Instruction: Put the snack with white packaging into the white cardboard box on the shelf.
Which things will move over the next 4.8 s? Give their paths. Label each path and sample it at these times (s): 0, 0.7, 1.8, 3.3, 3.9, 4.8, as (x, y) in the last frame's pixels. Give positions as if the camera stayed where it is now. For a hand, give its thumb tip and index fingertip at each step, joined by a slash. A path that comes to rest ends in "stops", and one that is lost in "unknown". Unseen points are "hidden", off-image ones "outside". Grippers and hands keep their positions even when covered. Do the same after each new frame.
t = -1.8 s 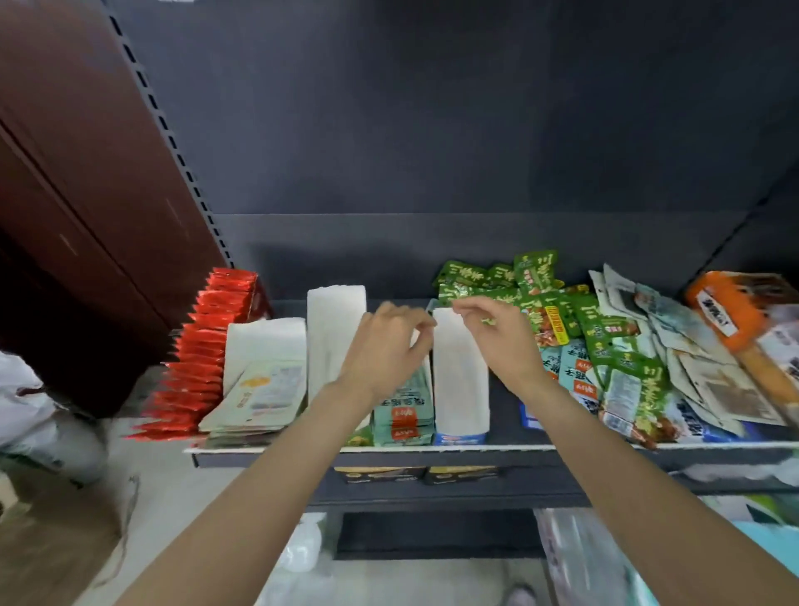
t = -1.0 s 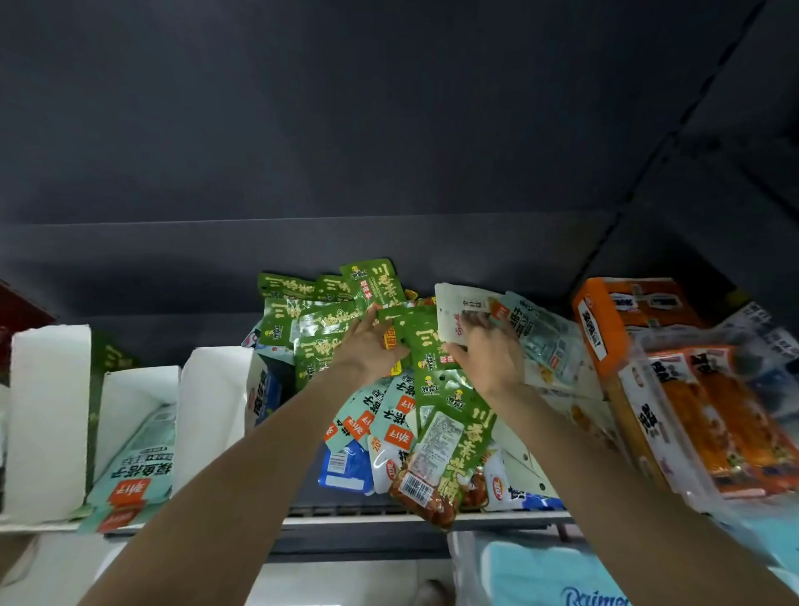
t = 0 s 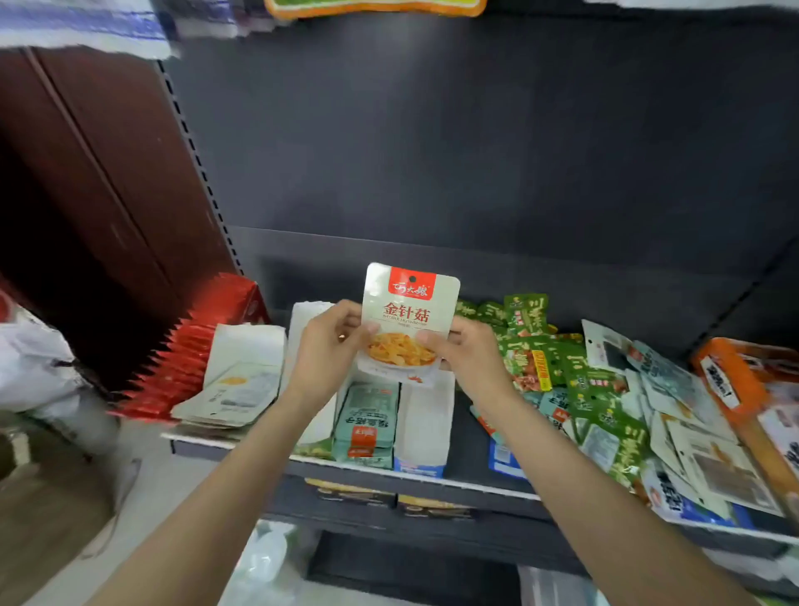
white snack packet: (406, 322) (208, 376) (231, 393) (231, 393) (231, 393) hidden
white snack packet: (607, 349) (607, 349) (607, 349) (445, 322) (205, 354) (199, 393)
left hand: (375, 323)/(379, 322) (170, 372)/(182, 362) (526, 370)/(518, 352) (435, 312)/(437, 298) (179, 337)/(175, 329) (279, 358)/(292, 358)
right hand: (417, 334)/(414, 316) (237, 382)/(242, 367) (578, 379)/(573, 366) (462, 333)/(456, 316) (238, 359)/(248, 362) (338, 366)/(319, 351)

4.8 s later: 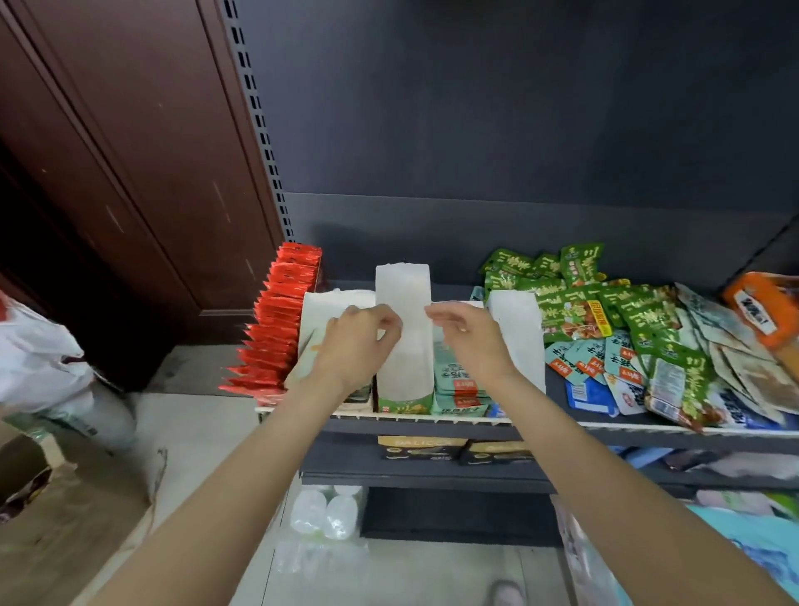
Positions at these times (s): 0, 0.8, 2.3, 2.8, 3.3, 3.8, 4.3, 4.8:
white snack packet: hidden (710, 338) (391, 306) (334, 315) (337, 353) stops
white snack packet: hidden hidden hidden hidden hidden hidden (706, 354) (693, 283)
left hand: (394, 318)/(400, 319) (659, 356)/(629, 303) (364, 292)/(350, 279) (311, 322)/(300, 281) (314, 368)/(327, 359) (577, 328)/(579, 316) (679, 366)/(656, 320) (682, 307)/(644, 276)
right hand: (445, 322)/(423, 309) (703, 330)/(710, 326) (415, 296)/(404, 290) (347, 304)/(343, 294) (346, 360)/(344, 353) (601, 314)/(591, 301) (700, 359)/(720, 347) (746, 263)/(736, 260)

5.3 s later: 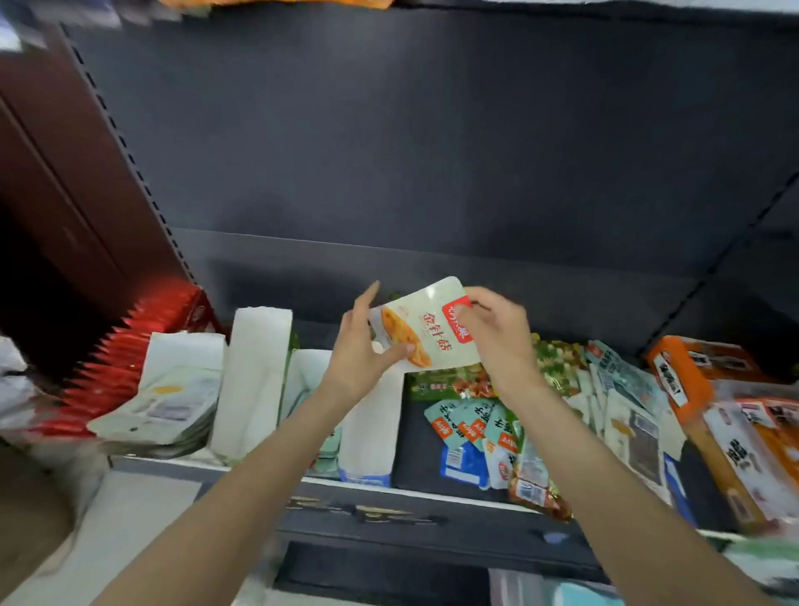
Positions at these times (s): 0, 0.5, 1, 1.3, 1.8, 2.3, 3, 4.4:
white snack packet: (427, 327) (173, 342) (162, 396) (180, 401) (180, 401) (180, 401) (180, 401) hidden
white snack packet: (637, 440) (637, 440) (637, 440) (637, 440) (637, 440) (629, 440) (550, 377) (155, 401)
left hand: (414, 345)/(387, 294) (131, 353)/(132, 351) (110, 393)/(130, 388) (142, 400)/(179, 385) (487, 395)/(484, 370) (545, 431)/(529, 380) (543, 374)/(545, 341) (113, 410)/(148, 389)
right hand: (457, 308)/(444, 301) (171, 341)/(174, 335) (158, 398)/(160, 395) (190, 401)/(205, 383) (534, 395)/(537, 379) (589, 423)/(609, 407) (574, 368)/(562, 365) (218, 401)/(183, 396)

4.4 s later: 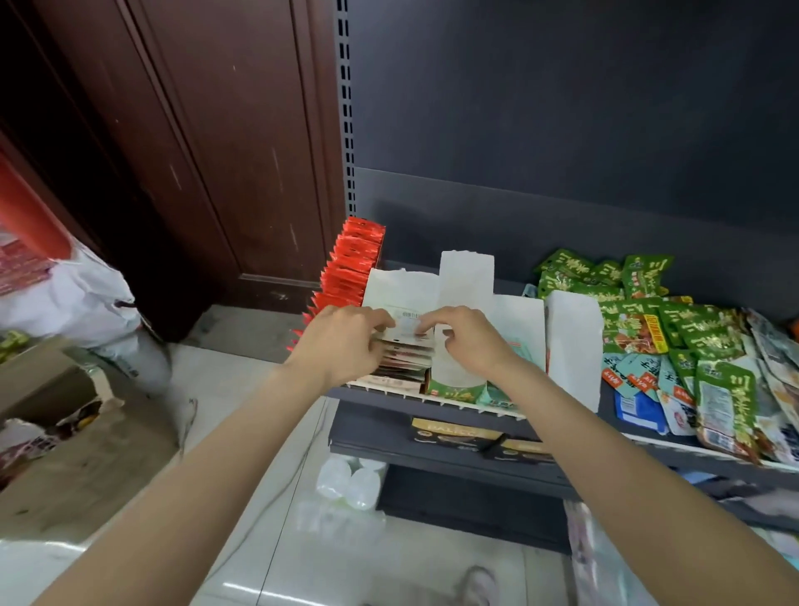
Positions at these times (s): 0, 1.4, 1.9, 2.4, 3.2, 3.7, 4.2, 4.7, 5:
white snack packet: hidden outside (724, 305) (466, 272) (410, 330) stops
white snack packet: hidden (774, 392) (774, 392) (774, 392) (774, 392) (774, 392) (774, 392) (743, 387) (760, 363)
left hand: (378, 335)/(395, 319) outside (690, 297)/(693, 303) (436, 271)/(436, 262) (424, 309)/(419, 314) (705, 333)/(693, 330) (729, 420)/(720, 366) (659, 394)/(668, 342) (673, 393)/(671, 343)
right hand: (451, 336)/(416, 329) outside (758, 301)/(772, 289) (487, 275)/(482, 262) (446, 309)/(435, 309) (733, 348)/(720, 336) (732, 398)/(748, 361) (712, 425)/(739, 358) (758, 388)/(748, 373)

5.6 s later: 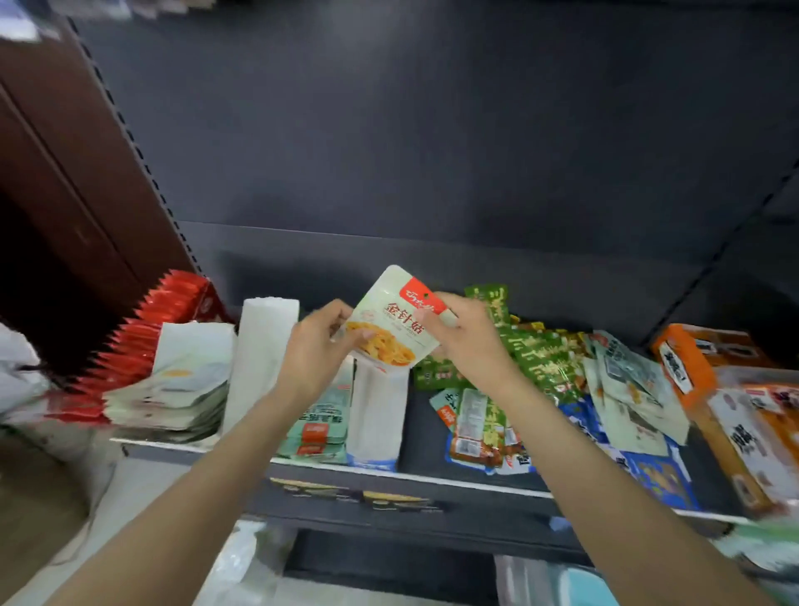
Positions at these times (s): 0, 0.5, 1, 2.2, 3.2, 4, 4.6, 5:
white snack packet: (395, 320) (154, 342) (155, 391) hidden (166, 387) (166, 387) hidden hidden
white snack packet: (630, 422) hidden hidden (622, 403) (462, 329) (133, 346) (164, 385) (164, 385)
left hand: (371, 327)/(358, 330) (149, 344)/(145, 352) (137, 375)/(159, 384) (545, 427)/(537, 366) (430, 330)/(411, 318) (96, 345)/(104, 332) (196, 380)/(212, 371) (426, 369)/(435, 362)
right hand: (417, 307)/(409, 316) (166, 326)/(166, 328) (147, 403)/(181, 391) (602, 390)/(618, 368) (496, 327)/(518, 312) (176, 348)/(169, 340) (240, 358)/(222, 355) (477, 368)/(465, 362)

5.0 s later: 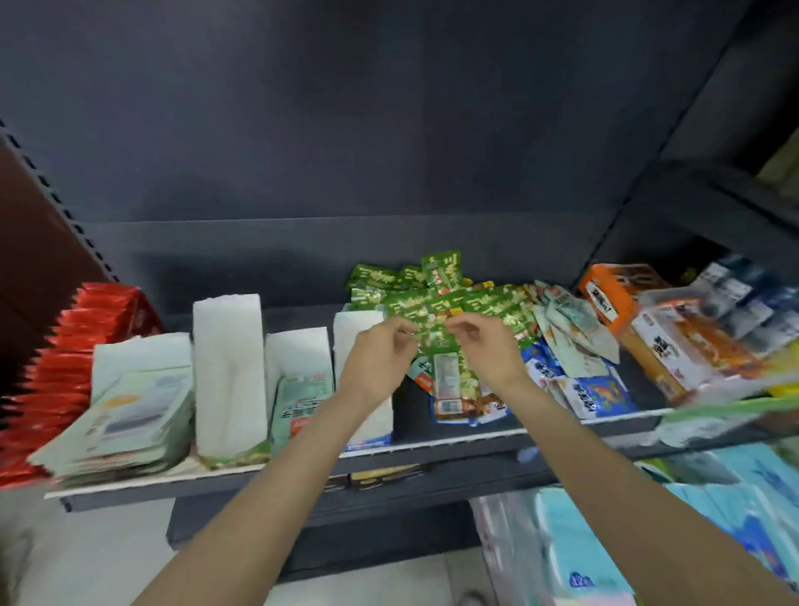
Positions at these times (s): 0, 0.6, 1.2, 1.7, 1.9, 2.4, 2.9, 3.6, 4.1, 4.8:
white snack packet: (572, 347) (557, 324) (543, 296) (454, 301) (333, 311) (67, 412) (86, 428) (109, 422) hidden hidden
left hand: (410, 339)/(417, 331) (511, 369)/(483, 323) (515, 350)/(488, 301) (410, 298)/(406, 290) (287, 319)/(258, 281) (33, 411)/(68, 394) (90, 408)/(94, 436) (359, 359)/(367, 342) (499, 368)/(471, 328) (499, 362)/(472, 331)
right hand: (455, 329)/(442, 325) (546, 346)/(557, 326) (554, 305)/(549, 304) (472, 299)/(472, 287) (353, 296)/(348, 285) (71, 399)/(100, 401) (94, 422)/(121, 451) (406, 341)/(391, 332) (554, 351)/(566, 326) (545, 344)/(533, 318)

